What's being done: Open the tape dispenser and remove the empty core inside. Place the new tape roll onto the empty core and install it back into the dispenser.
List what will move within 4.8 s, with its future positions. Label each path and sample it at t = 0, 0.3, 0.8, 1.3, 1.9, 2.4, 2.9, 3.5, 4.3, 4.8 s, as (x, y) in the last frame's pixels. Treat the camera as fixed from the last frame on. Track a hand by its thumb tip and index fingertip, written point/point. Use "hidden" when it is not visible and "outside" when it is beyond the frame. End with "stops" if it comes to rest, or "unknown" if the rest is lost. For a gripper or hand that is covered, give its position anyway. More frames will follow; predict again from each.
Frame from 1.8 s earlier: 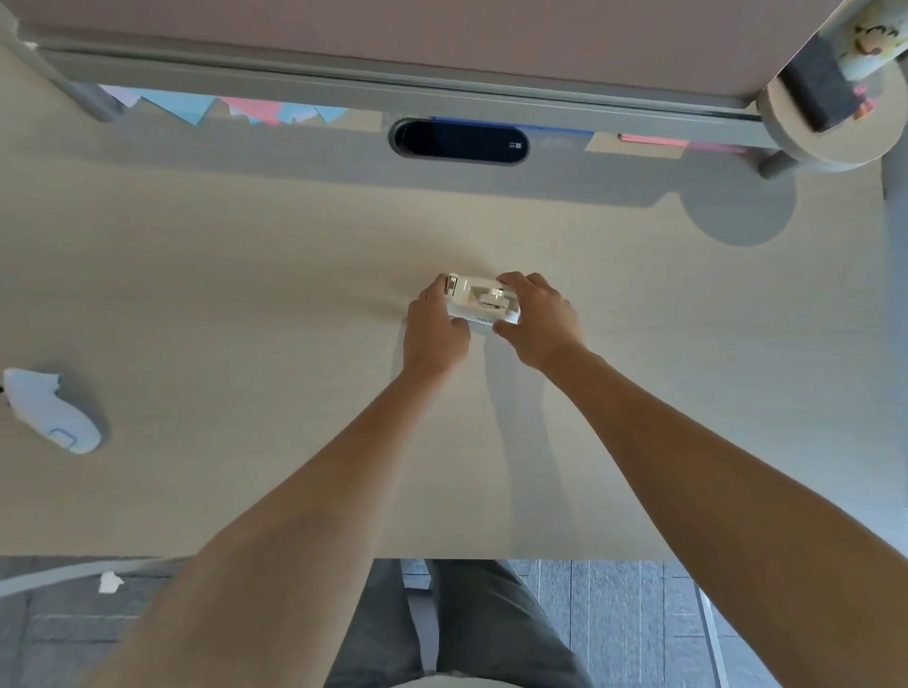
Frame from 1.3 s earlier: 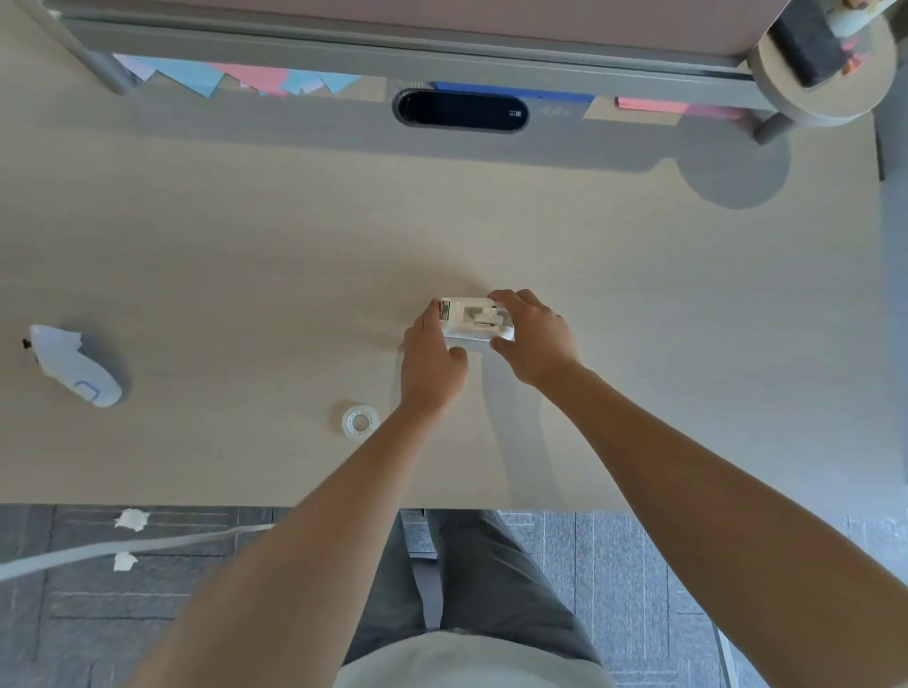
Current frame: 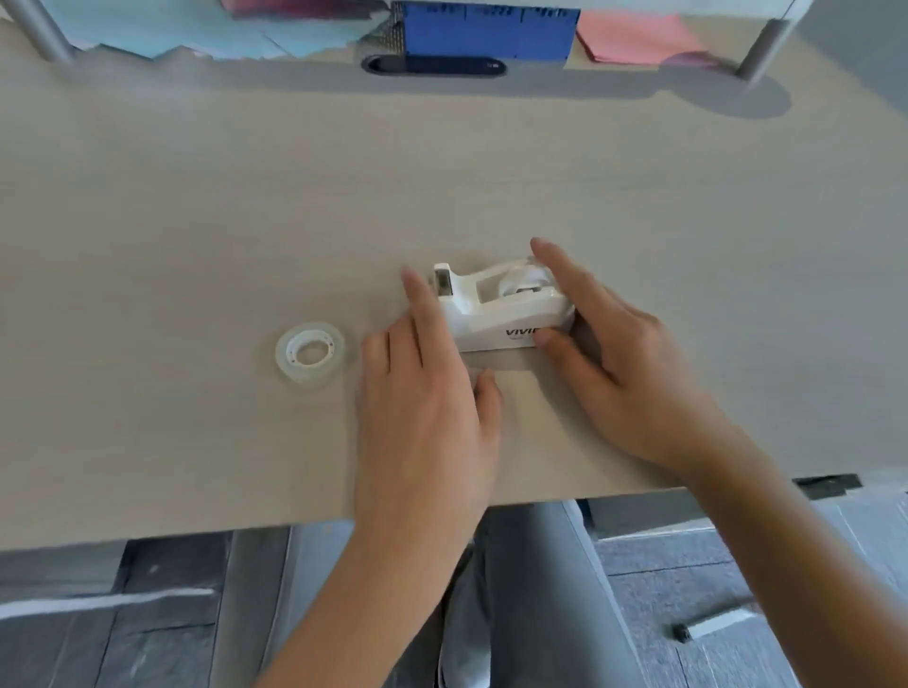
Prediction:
white tape dispenser: (499, 309) (517, 338) (517, 357) (518, 371) (503, 486) stops
empty white tape core ring: (525, 281) (527, 281) (530, 277) (520, 279) (566, 298) (528, 396) (531, 419) (539, 428) stops
small white square spindle: (526, 289) (526, 289) hidden hidden (569, 297) (529, 390) (531, 409) (540, 417) (533, 414) (537, 408)
left hand: (478, 373)/(408, 270) (481, 379)/(479, 286) (490, 373)/(472, 280) (491, 375)/(472, 283) (476, 368)/(448, 308) (491, 404)/(506, 398) (492, 413)/(520, 420) (526, 443)/(535, 425) (519, 445)/(526, 436) (524, 443)/(536, 433)
right hand: (552, 332)/(545, 247) (553, 335)/(543, 250) (525, 285)/(513, 255) (547, 280)/(532, 278) (595, 284)/(577, 281) (557, 390)/(534, 378) (567, 428)/(530, 406) (573, 429)/(534, 408) (564, 418)/(514, 395) (565, 414)/(526, 400)

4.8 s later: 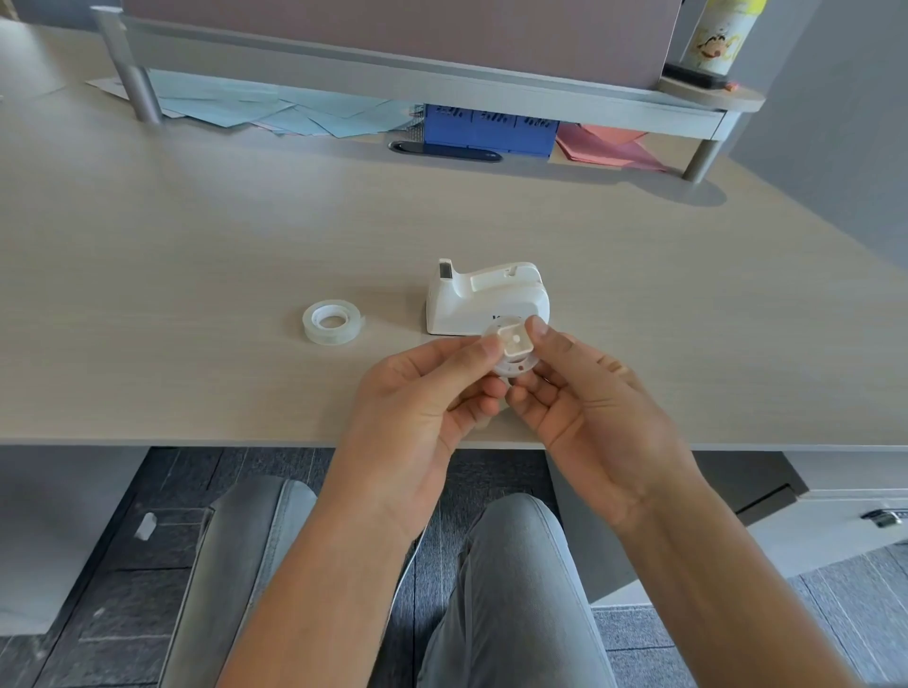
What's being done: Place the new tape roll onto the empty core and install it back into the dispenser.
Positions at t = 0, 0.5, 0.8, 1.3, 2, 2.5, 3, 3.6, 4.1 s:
clear tape roll: (332, 322) (332, 322) (332, 322) (340, 319) (455, 284) (462, 295) (472, 299) stops
empty white tape core ring: (512, 353) (472, 362) (405, 358) (394, 359) hidden hidden hidden hidden hidden
small white square spindle: (514, 340) (487, 349) (460, 328) (443, 327) (478, 294) (483, 299) (494, 300) (496, 310) (498, 308)
left hand: (502, 349)/(512, 352) (462, 344)/(464, 350) (404, 338)/(402, 344) (329, 342)/(342, 311) (432, 284)/(458, 283) (447, 309)/(464, 297) (474, 324)/(485, 300) (471, 323)/(484, 305) (473, 331)/(490, 305)
right hand: (533, 333)/(506, 339) (487, 364)/(490, 339) (462, 334)/(462, 325) (446, 327)/(439, 317) (480, 323)/(486, 267) (487, 311)/(496, 274) (503, 320)/(503, 297) (499, 334)/(499, 291) (511, 330)/(511, 299)

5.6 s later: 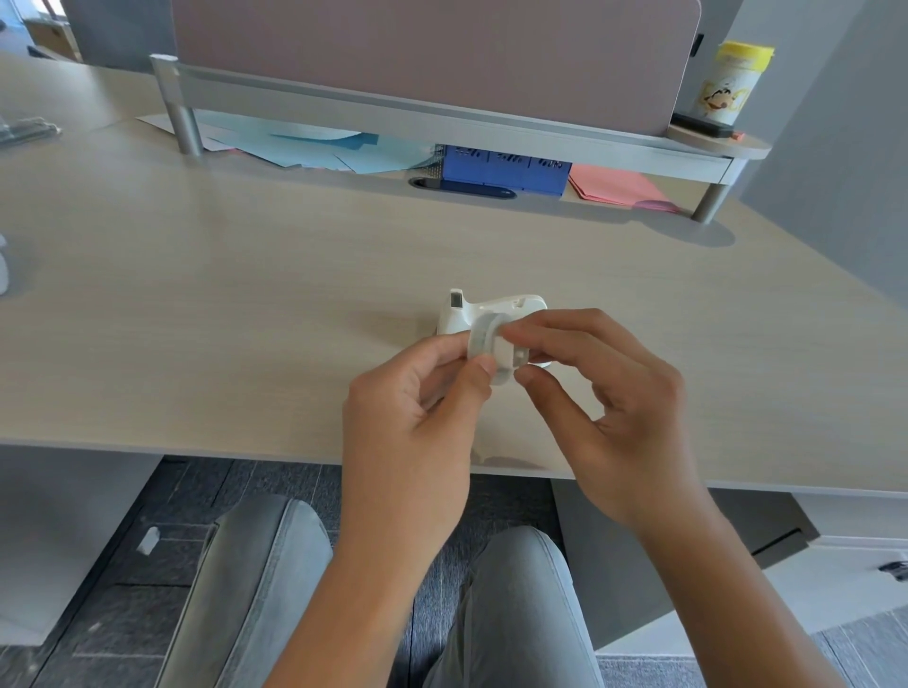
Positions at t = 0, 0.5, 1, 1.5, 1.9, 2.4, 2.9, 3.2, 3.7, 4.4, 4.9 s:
white tape dispenser: (491, 312) (491, 312) (491, 312) (491, 312) (491, 312) (491, 312) (491, 312) (491, 312) (491, 312) (491, 312) (515, 300)
clear tape roll: (490, 348) (496, 350) (516, 336) (516, 338) (516, 335) (540, 340) (537, 342) (549, 338) (604, 328) (559, 287) (537, 282)
small white square spindle: (511, 352) (508, 353) (520, 338) (518, 340) (518, 337) (538, 340) (538, 344) (557, 344) (599, 331) (559, 291) (536, 286)
left hand: (485, 358)/(505, 331) (476, 357)/(498, 342) (502, 346)/(504, 338) (502, 344)/(506, 332) (501, 343)/(503, 332) (522, 339)/(533, 336) (519, 340)/(529, 338) (552, 346)/(538, 336) (552, 336)/(555, 309) (507, 327)/(509, 297) (549, 374)/(514, 315)
right hand: (529, 369)/(514, 334) (533, 364)/(517, 332) (545, 345)/(529, 335) (538, 340)/(531, 333) (535, 342)/(526, 332) (571, 344)/(537, 339) (575, 338)/(544, 337) (582, 338)/(586, 326) (619, 338)/(600, 324) (565, 289)/(565, 278) (543, 285)/(544, 274)

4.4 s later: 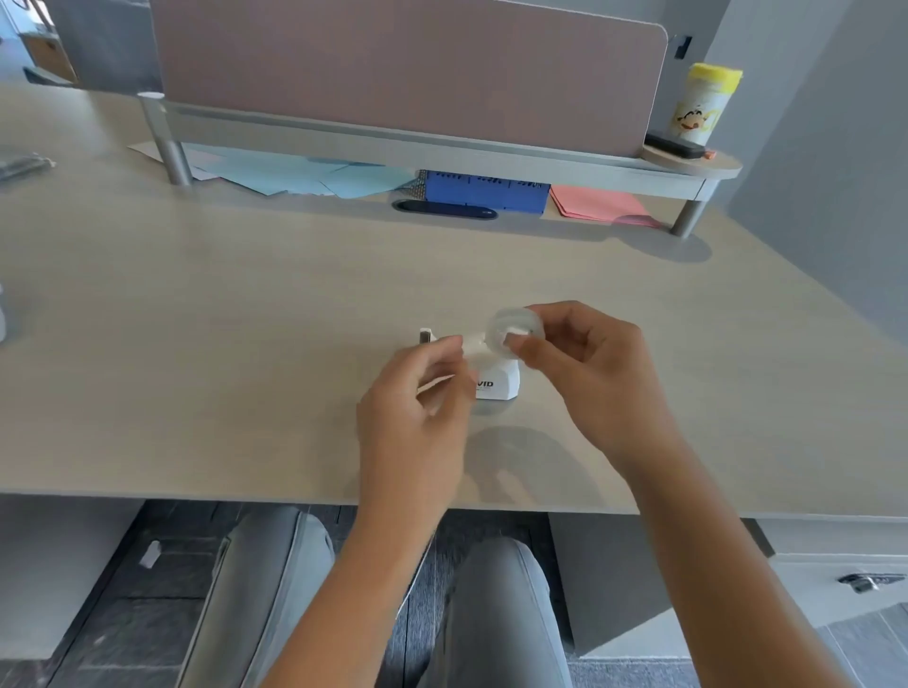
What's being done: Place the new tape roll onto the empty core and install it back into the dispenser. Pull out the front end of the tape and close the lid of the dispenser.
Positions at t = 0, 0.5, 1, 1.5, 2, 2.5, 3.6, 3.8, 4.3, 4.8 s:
white tape dispenser: (480, 373) (465, 368) (464, 369) (464, 370) (465, 369) (465, 370) (493, 386) (493, 386) (493, 386) (473, 383)
clear tape roll: (514, 333) (499, 324) (488, 339) stops
small white square spindle: (514, 338) (498, 326) (487, 345) (483, 350) (480, 349) (488, 346) hidden hidden hidden hidden
left hand: (464, 374)/(466, 345) (507, 413)/(477, 355) (502, 420)/(471, 368) (503, 418)/(465, 365) (506, 426)/(465, 364) (505, 430)/(473, 366) (484, 333)/(486, 340) (491, 329)/(486, 343) (479, 322)/(487, 333) (458, 308)/(470, 312)
right hand: (518, 336)/(520, 325) (504, 326)/(506, 315) (489, 343)/(489, 332) (508, 332)/(491, 332) (503, 341)/(494, 337) (505, 337)/(503, 334) (513, 351)/(516, 325) (513, 351)/(515, 327) (516, 357)/(518, 330) (486, 352)/(490, 325)

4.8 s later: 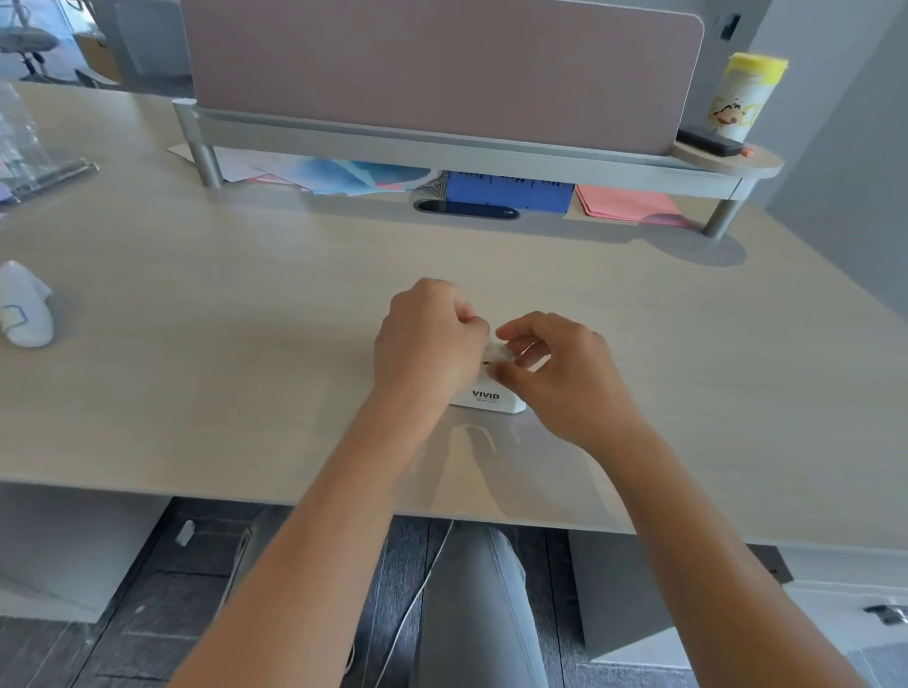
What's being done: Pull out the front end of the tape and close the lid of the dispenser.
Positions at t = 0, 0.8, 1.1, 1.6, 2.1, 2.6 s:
white tape dispenser: (485, 390) (472, 379) (471, 383) (462, 381) (461, 381) (476, 379)
clear tape roll: (498, 353) (477, 356) (469, 356) (473, 356) (476, 356) (480, 356)
left hand: (467, 322)/(479, 325) (415, 328)/(421, 344) (391, 330)/(402, 341) (369, 331)/(382, 334) (347, 342)/(355, 345) (413, 378)/(426, 336)
right hand: (495, 365)/(500, 337) (454, 342)/(475, 327) (486, 331)/(473, 351) (451, 322)/(465, 333) (431, 330)/(460, 323) (509, 324)/(511, 317)

